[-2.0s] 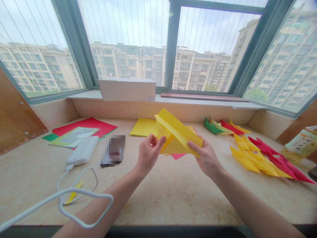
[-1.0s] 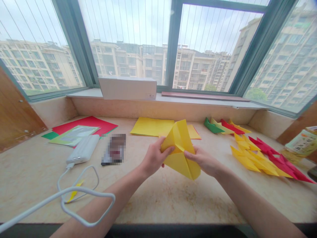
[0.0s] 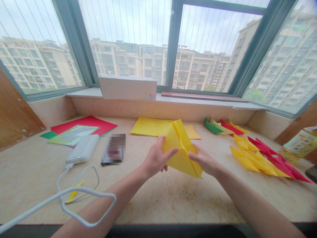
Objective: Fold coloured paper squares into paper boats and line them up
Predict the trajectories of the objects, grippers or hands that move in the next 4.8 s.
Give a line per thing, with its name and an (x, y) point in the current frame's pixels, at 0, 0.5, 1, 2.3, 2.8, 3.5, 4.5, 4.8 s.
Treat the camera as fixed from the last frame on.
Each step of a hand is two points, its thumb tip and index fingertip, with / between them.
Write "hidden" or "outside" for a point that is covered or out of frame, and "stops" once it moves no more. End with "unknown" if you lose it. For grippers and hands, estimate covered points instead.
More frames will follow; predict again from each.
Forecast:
yellow origami paper: (181, 149) (181, 149) (181, 149) (180, 138) (167, 139) (168, 136) (164, 134) (167, 136)
left hand: (179, 148)/(172, 141) (177, 146)/(170, 141) (182, 155)/(176, 144) (177, 149)/(169, 136) (175, 143)/(175, 136) (173, 144)/(173, 134) (170, 141)/(171, 140) (172, 145)/(174, 142)
right hand: (186, 153)/(176, 147) (190, 144)/(179, 144) (179, 159)/(176, 156) (183, 148)/(178, 147) (178, 155)/(174, 142) (192, 142)/(201, 128) (195, 148)/(184, 149) (191, 155)/(185, 158)

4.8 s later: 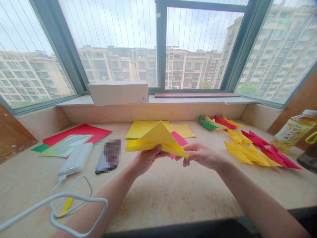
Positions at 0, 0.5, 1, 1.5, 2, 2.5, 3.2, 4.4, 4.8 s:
yellow origami paper: (158, 138) (159, 138) (156, 136) (158, 136) (157, 138) (168, 132) (173, 131) (171, 129) (174, 129)
left hand: (163, 147)/(167, 143) (163, 146)/(168, 145) (161, 141)/(164, 140) (164, 143)/(166, 139) (165, 145)/(166, 136) (157, 141)/(165, 138) (156, 138)/(162, 137) (153, 135)/(153, 134) (152, 134)/(149, 132)
right hand: (182, 155)/(177, 158) (179, 153)/(175, 154) (180, 147)/(180, 146) (183, 141)/(186, 136) (180, 143)/(176, 141) (185, 139)/(183, 145) (191, 135)/(190, 140) (188, 136)/(186, 142) (190, 134)/(188, 138)

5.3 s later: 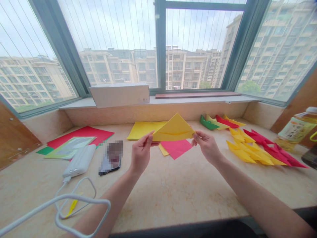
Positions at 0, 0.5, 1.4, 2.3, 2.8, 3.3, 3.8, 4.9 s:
yellow origami paper: (175, 129) (175, 132) (173, 135) (168, 139) (164, 134) (169, 139) (177, 144) (174, 139)
left hand: (153, 135)/(155, 132) (161, 143)/(163, 149) (161, 142)/(157, 154) (173, 149)/(177, 154) (172, 148)/(176, 152) (173, 150)/(169, 161) (172, 149)/(170, 168) (164, 144)/(159, 130)
right hand: (192, 134)/(190, 137) (194, 133)/(192, 136) (191, 136)/(190, 129) (181, 153)/(175, 143) (178, 155)/(169, 149) (183, 144)/(184, 157) (185, 140)/(179, 148) (185, 146)/(178, 140)

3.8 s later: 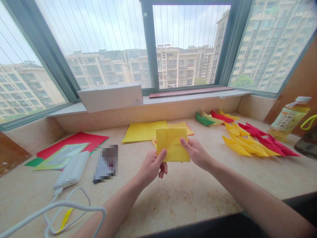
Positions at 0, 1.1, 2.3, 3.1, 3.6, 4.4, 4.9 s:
yellow origami paper: (172, 145) (169, 139) (173, 156) (163, 152) (170, 155) (173, 154) (178, 164)
left hand: (167, 150)/(167, 169) (158, 145)/(153, 131) (167, 149)/(167, 142) (155, 142)/(147, 135) unknown
right hand: (180, 140)/(175, 148) (180, 145)/(173, 140) (177, 146)/(175, 137) (172, 155)/(165, 154) (172, 154)/(167, 152) (175, 149)/(176, 154) (181, 144)/(186, 157)

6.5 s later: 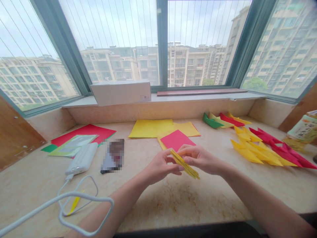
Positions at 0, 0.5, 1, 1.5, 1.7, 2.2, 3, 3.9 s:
yellow origami paper: (184, 164) (184, 158) (178, 149) (177, 157) (177, 159) (175, 152) (180, 148) (181, 167)
left hand: (187, 170)/(185, 161) (183, 163)/(181, 157) (179, 153)/(172, 151) (179, 153)/(178, 152) (179, 151)/(176, 154) (174, 146)/(171, 147) (179, 154)/(181, 149) (181, 154)/(178, 156)
right hand: (184, 160)/(176, 162) (188, 152)/(186, 154) (183, 151)/(186, 149) (177, 155)/(179, 144) (177, 156)/(176, 149) (180, 149)/(177, 149) (187, 143)/(189, 153) (178, 160)/(183, 163)

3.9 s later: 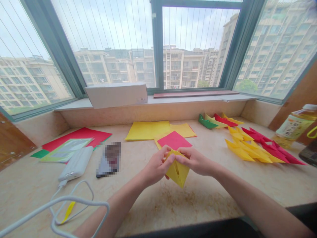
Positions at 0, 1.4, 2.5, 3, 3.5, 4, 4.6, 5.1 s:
yellow origami paper: (177, 168) (172, 146) (178, 150) (174, 164) (175, 165) (171, 156) (173, 158) (164, 144)
left hand: (177, 155)/(175, 157) (154, 141)/(155, 141) (157, 150)/(171, 154) (176, 164)/(172, 146) (177, 160)/(179, 157) (171, 149)/(166, 149) (172, 154)/(173, 158) (174, 151)/(175, 155)
right hand: (174, 161)/(180, 164) (192, 139)/(188, 136) (194, 136)/(186, 134) (185, 148)/(176, 145) (183, 149)/(175, 146) (174, 153)/(173, 158) (176, 154)/(174, 157) (170, 162)/(164, 151)

